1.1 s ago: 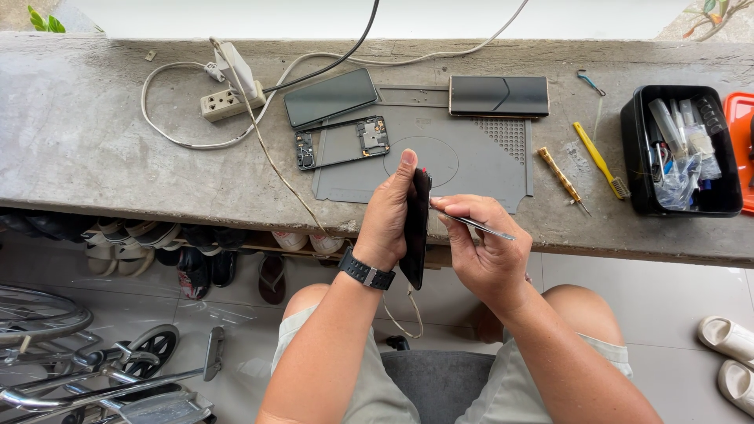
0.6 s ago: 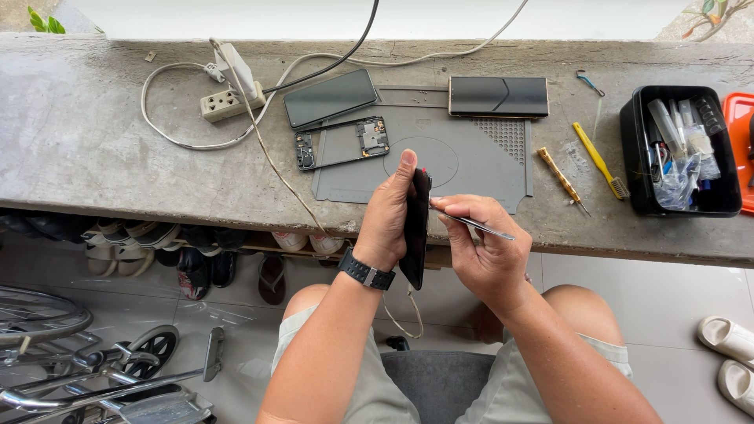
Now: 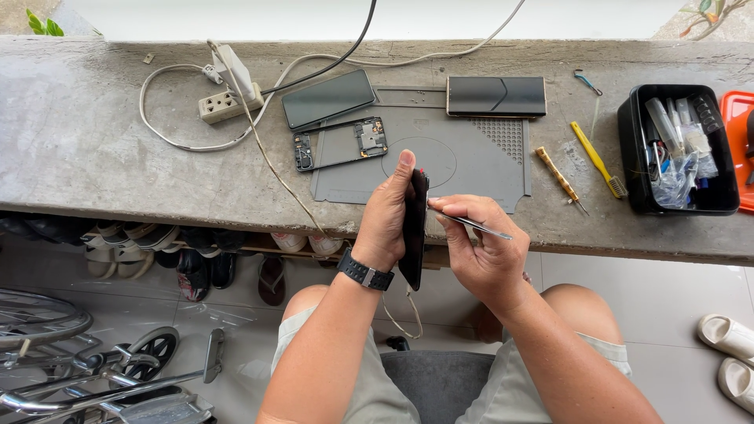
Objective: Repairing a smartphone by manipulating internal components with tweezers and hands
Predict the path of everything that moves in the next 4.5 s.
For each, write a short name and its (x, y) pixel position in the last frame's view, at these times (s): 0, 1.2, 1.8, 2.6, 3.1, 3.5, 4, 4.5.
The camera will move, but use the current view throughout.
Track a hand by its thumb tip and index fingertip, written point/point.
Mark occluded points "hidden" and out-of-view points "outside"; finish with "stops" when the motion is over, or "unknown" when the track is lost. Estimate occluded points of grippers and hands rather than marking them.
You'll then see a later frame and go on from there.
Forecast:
black smartphone with red tab: (413, 230) (413, 230) (415, 230) (415, 229) (415, 221) (429, 212) (437, 207) (444, 201)
metal tweezers: (471, 223) (469, 223) (470, 224) (472, 225) (523, 190) (524, 169) stops
right hand: (439, 212)/(447, 213) (437, 214)/(445, 213) (438, 213)/(446, 213) (439, 212)/(447, 213) (485, 184)/(495, 183) (527, 188)/(537, 165) (524, 179)/(525, 175) (475, 198)/(465, 209)

